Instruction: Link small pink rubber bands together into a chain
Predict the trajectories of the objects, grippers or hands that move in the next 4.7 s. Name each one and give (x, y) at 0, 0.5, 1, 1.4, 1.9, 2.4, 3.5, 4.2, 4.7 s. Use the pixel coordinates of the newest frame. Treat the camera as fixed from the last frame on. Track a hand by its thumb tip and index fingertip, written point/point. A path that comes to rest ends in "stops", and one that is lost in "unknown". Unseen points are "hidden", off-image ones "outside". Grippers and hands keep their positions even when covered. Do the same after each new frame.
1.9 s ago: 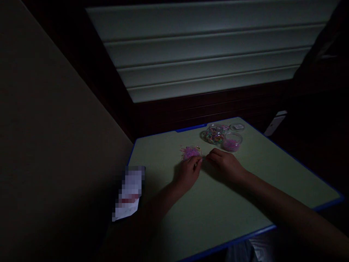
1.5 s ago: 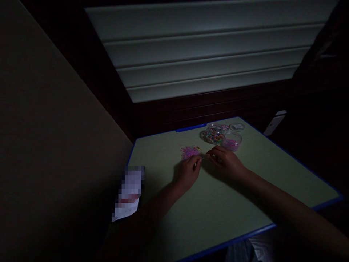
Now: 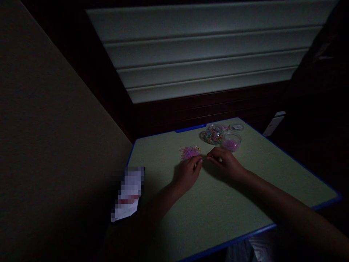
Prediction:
thin strand of pink rubber bands: (204, 156) (203, 155) (205, 159) (215, 148) (231, 138) (213, 147) (201, 152) (205, 155) (205, 156)
right hand: (209, 159)/(207, 160) (210, 161)/(205, 156) (211, 160)/(207, 161) (220, 149)/(216, 149) (236, 138)/(234, 136) (218, 148)/(215, 145) (205, 155)/(206, 157) (214, 159)/(209, 157) (214, 161)/(208, 159)

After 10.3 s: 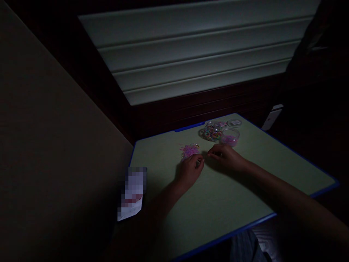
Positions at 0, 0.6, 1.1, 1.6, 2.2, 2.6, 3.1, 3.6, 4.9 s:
thin strand of pink rubber bands: (206, 155) (206, 154) (205, 156) (206, 156) (230, 132) (232, 132) (209, 147) (201, 152) (198, 153)
left hand: (202, 161)/(203, 158) (202, 160)/(202, 160) (202, 161)/(203, 160) (202, 161)/(203, 160) (201, 161)/(203, 160) (201, 161)/(202, 160) (201, 161)/(202, 161) (190, 153)/(191, 152) (189, 164)/(191, 163)
right hand: (211, 156)/(208, 157) (211, 155)/(208, 156) (211, 156)/(209, 156) (212, 157)/(210, 157) (235, 132)/(233, 131) (237, 132)/(235, 131) (214, 148)/(211, 148) (205, 156)/(203, 156) (202, 155)/(199, 155)

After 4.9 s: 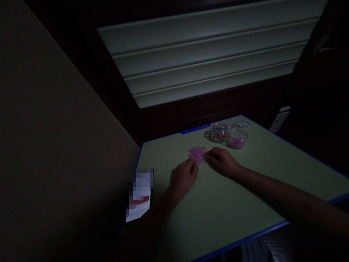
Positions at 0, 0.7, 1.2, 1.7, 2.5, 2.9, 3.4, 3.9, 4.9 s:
thin strand of pink rubber bands: (204, 154) (201, 161) stops
left hand: (195, 165)/(197, 165) (195, 164)/(196, 157) (198, 166)/(200, 164) (198, 166)/(200, 165) (198, 166)/(200, 165) (198, 168)/(200, 167) (198, 167)/(199, 165) (199, 167)/(199, 162) (198, 166)/(200, 165)
right hand: (209, 157)/(206, 156) (208, 162)/(204, 162) stops

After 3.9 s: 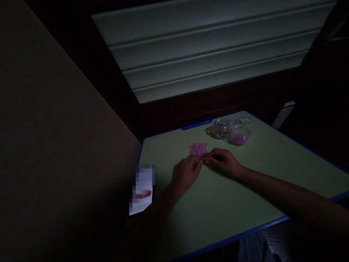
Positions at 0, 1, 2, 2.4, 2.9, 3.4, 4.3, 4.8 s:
thin strand of pink rubber bands: (203, 159) (204, 157) (205, 159) (227, 134) (243, 128) (227, 135) (205, 154) (205, 153)
right hand: (209, 160)/(206, 160) (208, 160)/(206, 158) (211, 160)/(208, 161) (231, 138)/(228, 136) (247, 128)/(245, 126) (233, 136)/(229, 134) (208, 159)/(207, 158) (208, 158)/(206, 158)

